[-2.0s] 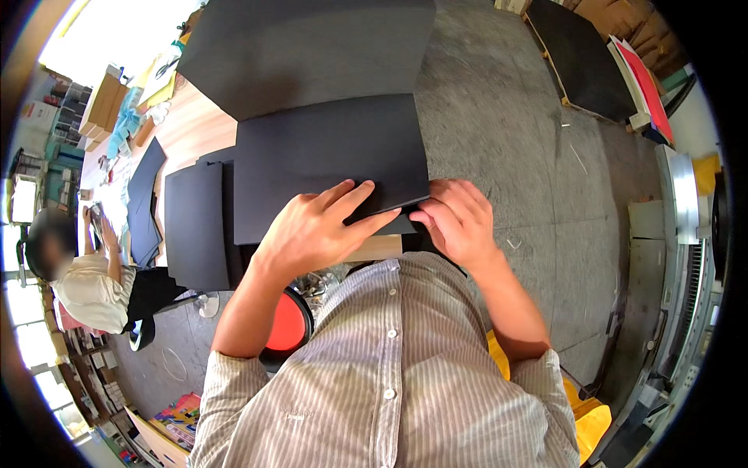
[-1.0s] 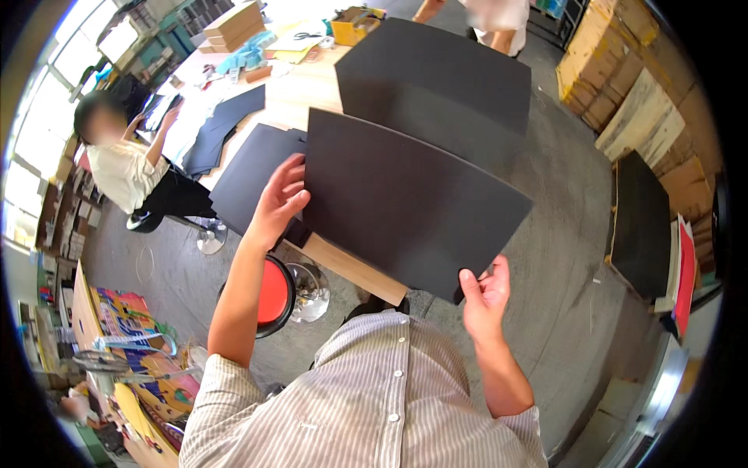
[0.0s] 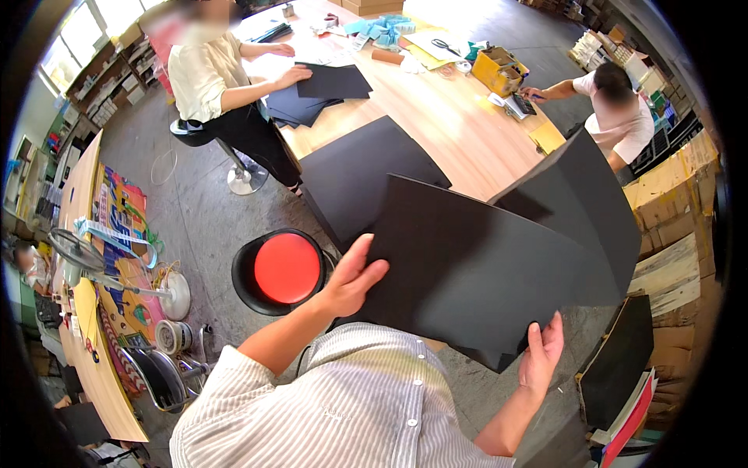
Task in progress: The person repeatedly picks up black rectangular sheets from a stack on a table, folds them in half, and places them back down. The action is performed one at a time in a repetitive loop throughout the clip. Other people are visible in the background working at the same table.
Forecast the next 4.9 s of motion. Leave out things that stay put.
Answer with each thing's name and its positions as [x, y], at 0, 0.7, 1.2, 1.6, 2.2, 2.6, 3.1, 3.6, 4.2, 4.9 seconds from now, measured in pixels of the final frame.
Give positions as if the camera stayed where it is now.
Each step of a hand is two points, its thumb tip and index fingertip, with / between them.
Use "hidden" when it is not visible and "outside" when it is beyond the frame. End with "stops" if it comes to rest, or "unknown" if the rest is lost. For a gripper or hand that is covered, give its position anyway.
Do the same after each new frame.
bundle of black sheets: [467, 269] [348, 169] [345, 166] [360, 163] stops
bundle of black sheets: [482, 297] [482, 297] [482, 297] [482, 297] [482, 297] [482, 297] [480, 268] [487, 266] [483, 277] [482, 276]
left hand: [385, 266]/[392, 235] [306, 182]/[304, 174] [299, 183]/[300, 188] [361, 212]/[361, 200] [474, 337]/[489, 333] [474, 346]/[491, 328] [485, 335]/[496, 324] [512, 314]/[511, 307] [503, 340]/[512, 321] [496, 340]/[516, 319]
right hand: [533, 325]/[548, 304] [532, 320]/[536, 305] [549, 354]/[551, 340] [537, 375]/[538, 363] [526, 382]/[524, 373] [520, 367]/[517, 357] [523, 367]/[517, 358] [543, 332]/[520, 340] [533, 344]/[525, 327] [530, 344]/[521, 329]

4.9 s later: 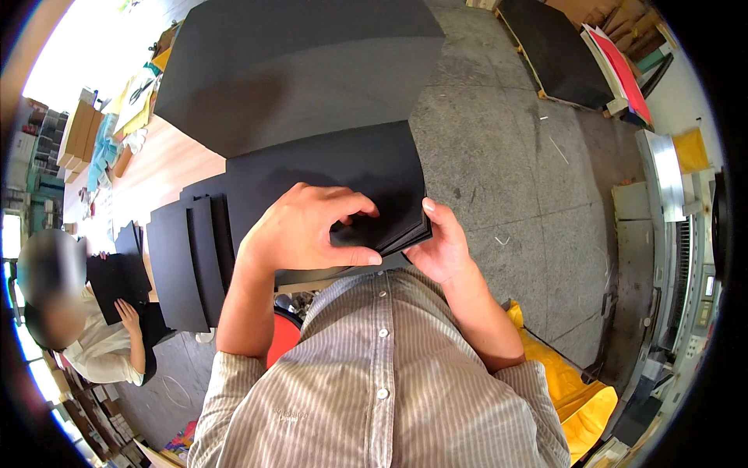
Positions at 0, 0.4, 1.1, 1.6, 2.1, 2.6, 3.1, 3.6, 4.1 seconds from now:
right hand: [426, 200]/[396, 203] [424, 196]/[399, 200] [438, 195]/[404, 192] [442, 187]/[399, 189] [446, 187]/[401, 186] [449, 187]/[404, 184] [451, 188]/[404, 183] stops

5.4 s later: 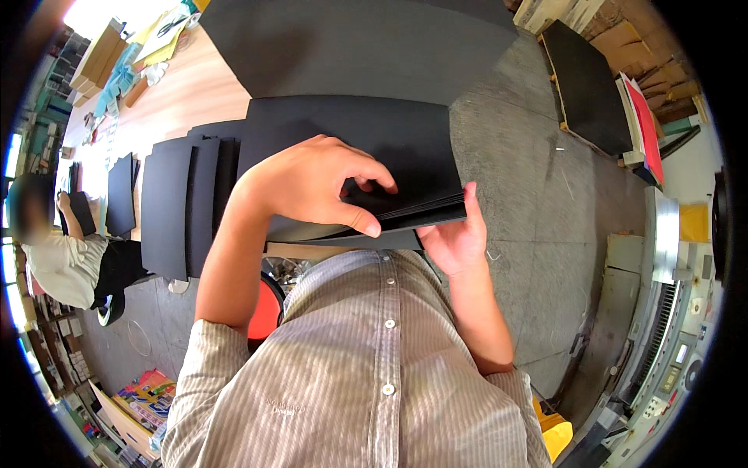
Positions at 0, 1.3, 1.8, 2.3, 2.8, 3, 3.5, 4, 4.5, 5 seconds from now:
left hand: [369, 234]/[384, 189] [385, 231]/[405, 205] [378, 242]/[391, 193] [377, 240]/[390, 192] [376, 234]/[390, 191] [378, 231]/[390, 190] [380, 228]/[391, 189] [381, 225]/[391, 188] [382, 225]/[392, 187] [365, 196]/[420, 170]
right hand: [473, 184]/[429, 169] [463, 185]/[423, 175] [469, 184]/[422, 172] [472, 184]/[422, 173] [472, 184]/[424, 172] [471, 183]/[422, 172] [477, 183]/[431, 168] [487, 186]/[436, 169] [488, 186]/[436, 169] [478, 186]/[426, 168]

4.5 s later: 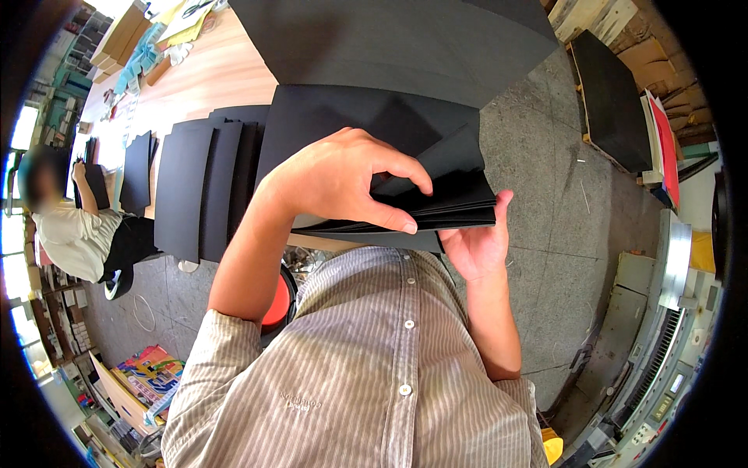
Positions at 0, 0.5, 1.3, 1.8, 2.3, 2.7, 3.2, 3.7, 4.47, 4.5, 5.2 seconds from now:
left hand: [405, 225]/[418, 187] [390, 193]/[448, 172] [411, 231]/[433, 193] [414, 231]/[438, 190] [415, 231]/[437, 190] [416, 230]/[439, 189] [414, 229]/[437, 191] [416, 231]/[438, 190] [414, 236]/[447, 197] stops

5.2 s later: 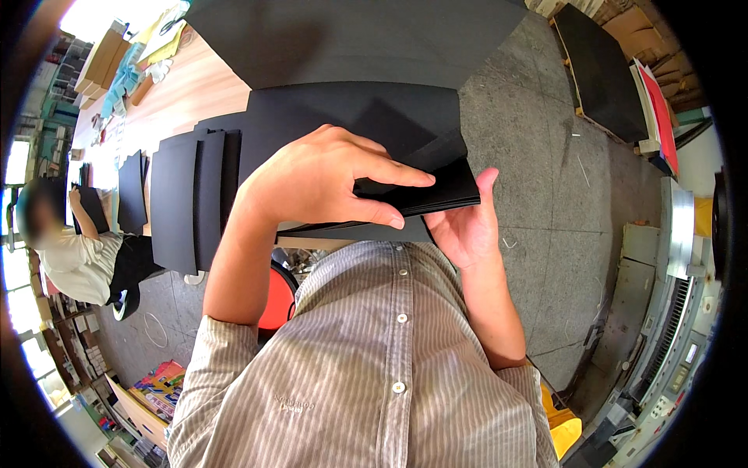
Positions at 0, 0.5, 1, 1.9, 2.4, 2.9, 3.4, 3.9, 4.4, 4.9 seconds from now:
bundle of black sheets: [355, 151] [354, 151] [354, 152] [355, 152] [351, 151] [339, 148] [361, 157] [391, 162] [411, 143] [174, 235]
left hand: [397, 226]/[430, 181] [397, 223]/[428, 181] [397, 224]/[427, 183] [398, 223]/[428, 184] [391, 195]/[423, 173] [394, 206]/[418, 157] [373, 257]/[356, 181] [287, 218]/[281, 192] [297, 237]/[288, 215] [192, 290]/[190, 283]
right hand: [500, 169]/[434, 151] [494, 168]/[434, 149] [494, 168]/[433, 149] [494, 169]/[434, 151] [483, 173]/[433, 161] [513, 168]/[481, 197] [466, 208]/[459, 186] [501, 179]/[505, 154] [515, 163]/[523, 123] [413, 116]/[398, 93]

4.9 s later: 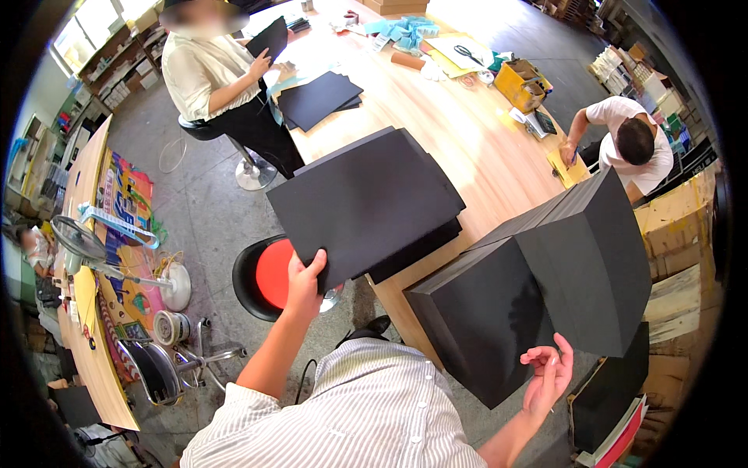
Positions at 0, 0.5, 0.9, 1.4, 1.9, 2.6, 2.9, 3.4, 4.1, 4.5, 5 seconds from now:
bundle of black sheets: [365, 208] [380, 194] stops
bundle of black sheets: [489, 316] [489, 316] [489, 316] [489, 316] [489, 316] [489, 316] [489, 316] [489, 316] [495, 320] [506, 318] [498, 320]
left hand: [323, 249]/[320, 239] [346, 227]/[341, 221] [317, 254]/[315, 247] [471, 392]/[494, 383] [468, 384]/[489, 379] [476, 380]/[488, 375] [475, 379]/[492, 377] [474, 379]/[487, 375] [479, 384]/[495, 377] [494, 379]/[515, 371] [492, 353]/[518, 333]
right hand: [556, 354]/[557, 334] [540, 394]/[543, 377] [533, 417]/[537, 404] [523, 413]/[519, 404] [514, 415]/[509, 408] [512, 397]/[507, 390] [514, 399]/[507, 392] [514, 396]/[507, 390] [517, 396]/[499, 398] [539, 379]/[523, 379] [529, 383]/[524, 364]

